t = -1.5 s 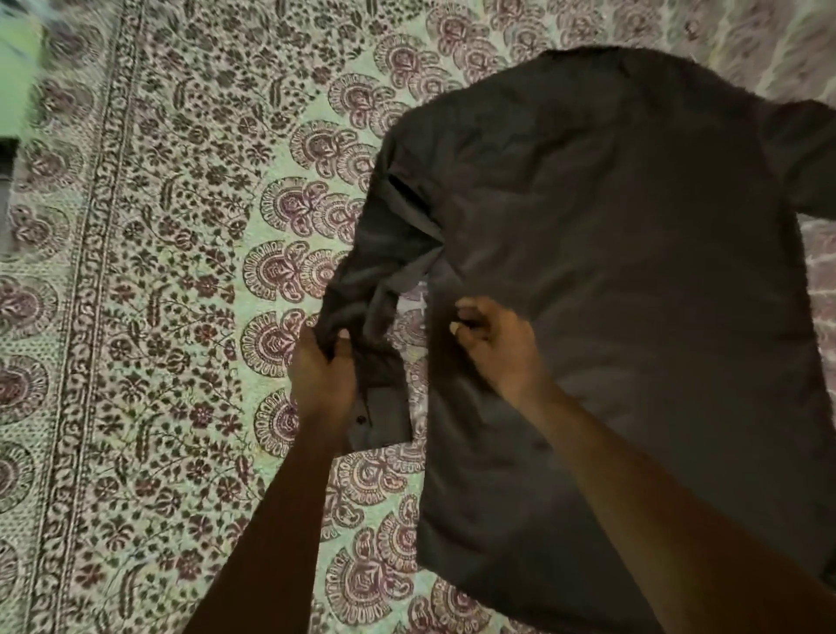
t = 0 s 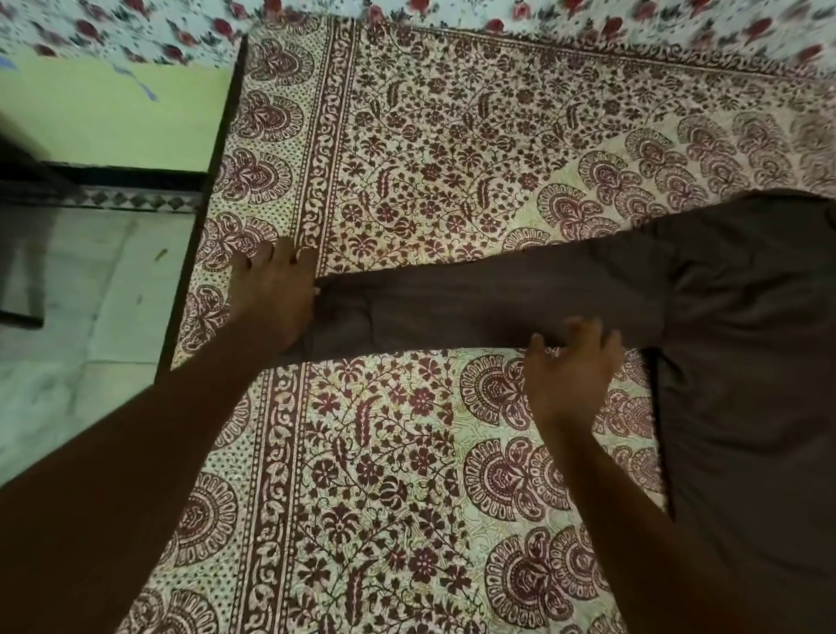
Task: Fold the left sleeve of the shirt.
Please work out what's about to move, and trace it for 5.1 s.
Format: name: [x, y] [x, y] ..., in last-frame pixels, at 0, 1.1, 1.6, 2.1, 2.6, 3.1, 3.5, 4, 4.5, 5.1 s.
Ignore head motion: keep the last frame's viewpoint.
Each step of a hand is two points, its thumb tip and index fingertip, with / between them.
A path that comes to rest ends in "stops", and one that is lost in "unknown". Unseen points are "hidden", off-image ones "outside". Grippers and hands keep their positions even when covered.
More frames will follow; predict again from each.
dark long-sleeved shirt: [784, 418] outside outside outside outside outside outside outside outside outside
left hand: [312, 296]/[300, 262] [681, 314]/[703, 276] [702, 295]/[703, 255] [718, 371]/[699, 321] [715, 592]/[699, 508] outside/[729, 610] outside/[766, 613] outside outside outside/[712, 609]
right hand: [539, 342]/[564, 331] [713, 334]/[723, 319] [689, 360]/[715, 328] [738, 422]/[767, 388] [765, 500]/[790, 456] [795, 603]/[813, 547] outside outside outside outside/[737, 569]

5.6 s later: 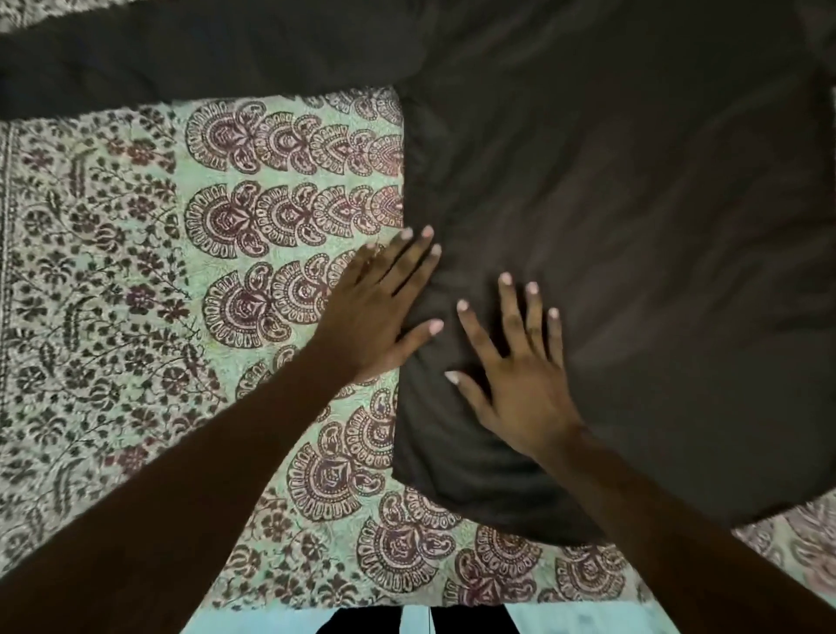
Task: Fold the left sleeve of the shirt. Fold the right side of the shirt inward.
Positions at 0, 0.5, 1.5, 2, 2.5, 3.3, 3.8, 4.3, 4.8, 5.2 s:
dark long-sleeved shirt: [614, 209] [616, 214] [592, 162] [544, 119] [419, 42] [258, 6] [205, 6] outside [573, 114] [635, 149]
left hand: [437, 318]/[428, 247] [423, 452]/[412, 353] [390, 261]/[393, 228] [206, 60]/[174, 21] [97, 76]/[64, 43] outside outside [153, 51]/[125, 22] [358, 26]/outside outside
right hand: [457, 365]/[471, 302] [442, 302]/[452, 242] [398, 151]/[423, 113] [270, 48]/outside [203, 20]/outside outside/[47, 16] outside outside outside outside

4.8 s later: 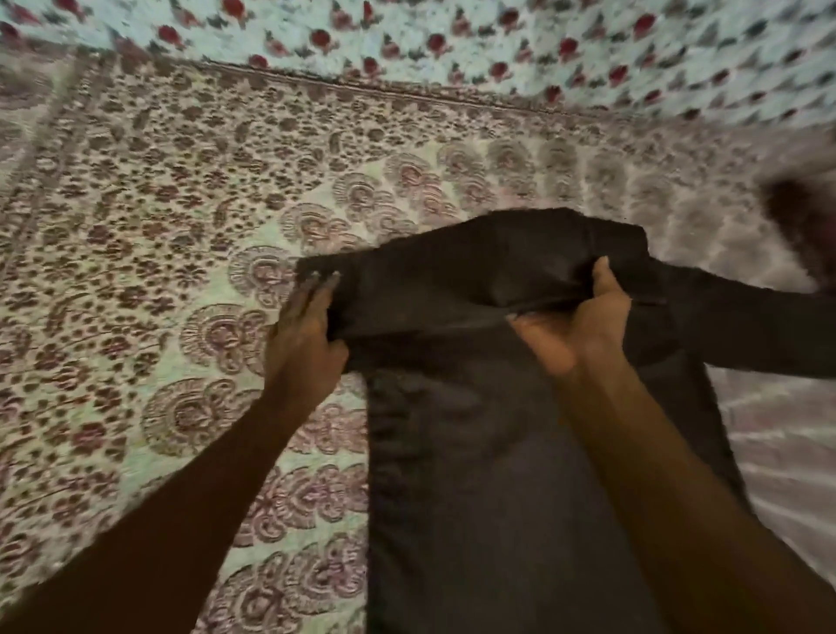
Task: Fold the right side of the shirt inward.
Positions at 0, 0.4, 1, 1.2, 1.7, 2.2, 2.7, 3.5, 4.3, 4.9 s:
dark long-sleeved shirt: [522, 444] [573, 434] [572, 420] [584, 423] [582, 419] [606, 435] [618, 491] [638, 528] [625, 543] [623, 514]
left hand: [333, 349]/[328, 278] [529, 324]/[518, 266] [609, 338]/[596, 290] [620, 338]/[612, 289] [631, 353]/[610, 296] [555, 424]/[529, 387] [529, 592]/[498, 549] outside outside outside/[479, 562]
right hand: [593, 259]/[545, 249] [709, 296]/[691, 289] [734, 328]/[733, 321] [766, 312]/[774, 312] [679, 333]/[670, 321] [611, 342]/[597, 321] [520, 446]/[493, 403] outside outside [517, 564]/[474, 534]

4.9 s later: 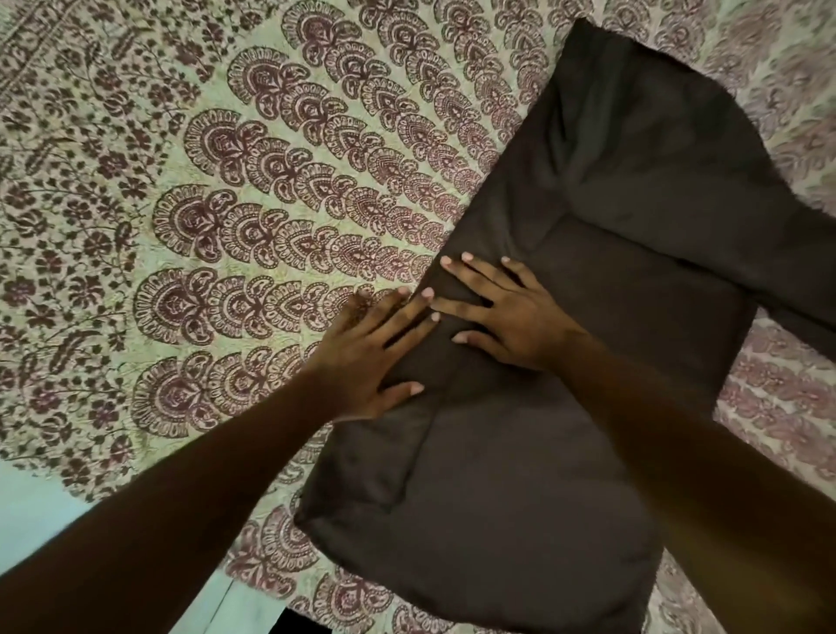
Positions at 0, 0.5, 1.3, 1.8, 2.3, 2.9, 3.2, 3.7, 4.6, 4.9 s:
dark long-sleeved shirt: [575, 340] [557, 337] [582, 304] [582, 291] [600, 263] [591, 264] [599, 254] [598, 255] [605, 256] [584, 291]
left hand: [420, 383]/[428, 311] [446, 375]/[459, 282] [464, 340]/[487, 257] [503, 242]/[515, 178] [497, 246]/[511, 182] [494, 246]/[509, 183] [495, 247]/[508, 185] [494, 245]/[507, 185] [494, 247]/[508, 187] [496, 253]/[508, 192]
right hand: [458, 331]/[437, 297] [495, 269]/[483, 217] [545, 143]/[537, 106] [543, 157]/[533, 121] [574, 54]/[597, 22] [586, 36]/[595, 25] [580, 4]/[603, 14] [602, 25]/outside [532, 155]/[541, 117] [529, 156]/[545, 123]

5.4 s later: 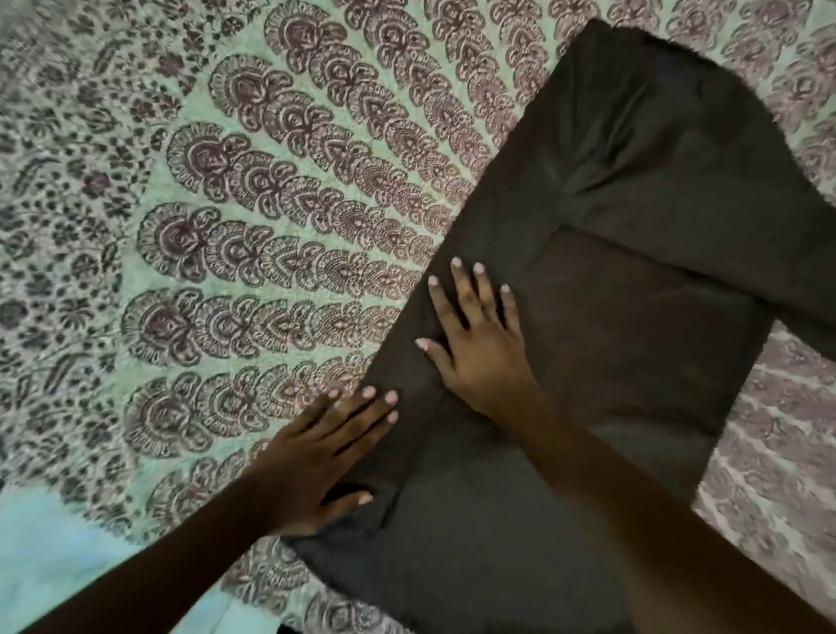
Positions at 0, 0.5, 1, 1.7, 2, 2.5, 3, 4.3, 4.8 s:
dark long-sleeved shirt: [568, 333] [575, 354] [595, 360] [602, 322] [601, 328] [677, 376] [604, 383] [584, 354] [582, 351]
left hand: [369, 485]/[386, 410] [337, 543]/[353, 485] [610, 376]/[633, 315] [703, 337]/[723, 267] [707, 338]/[724, 268] [766, 265]/[746, 291] [455, 379]/[485, 348] [357, 525]/[377, 459] [357, 530]/[382, 437]
right hand: [424, 337]/[439, 282] [417, 458]/[427, 405] [743, 346]/[732, 345] outside outside [771, 395]/[814, 397] [502, 495]/[520, 504] [398, 541]/[392, 504] [466, 404]/[475, 344]

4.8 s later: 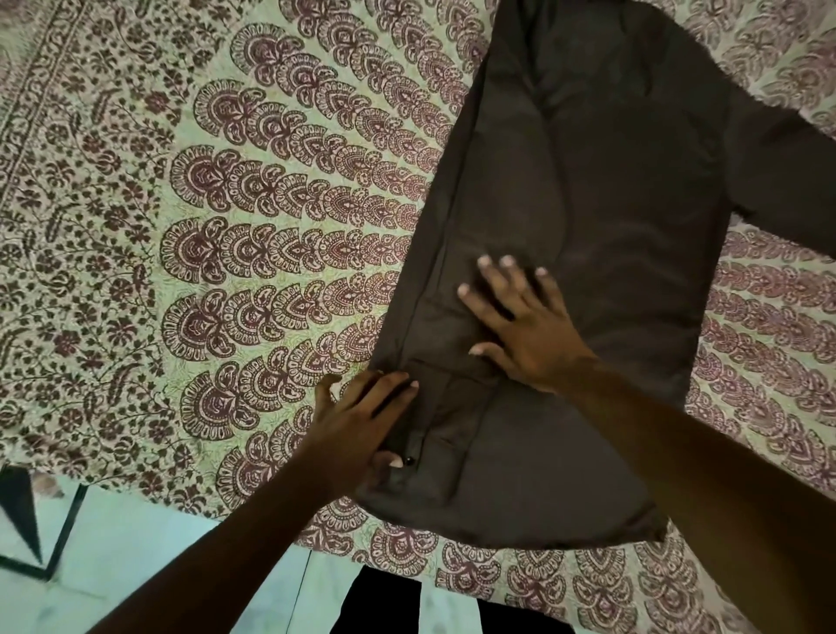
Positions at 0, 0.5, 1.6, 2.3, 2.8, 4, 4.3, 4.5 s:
dark long-sleeved shirt: [562, 275] [562, 276] [561, 231] [568, 248] [563, 281] [572, 272] stops
left hand: [399, 469]/[404, 386] [426, 375]/[432, 329] [456, 287]/[453, 226] [455, 286]/[452, 225] [458, 289]/[452, 244] [584, 329]/[593, 277] [773, 307]/[815, 243] [808, 305]/outside
right hand: [471, 341]/[468, 289] [481, 309]/[458, 267] [489, 139]/[491, 80] [489, 204]/[480, 151] [502, 237]/[500, 192] [679, 342]/[687, 322] outside outside

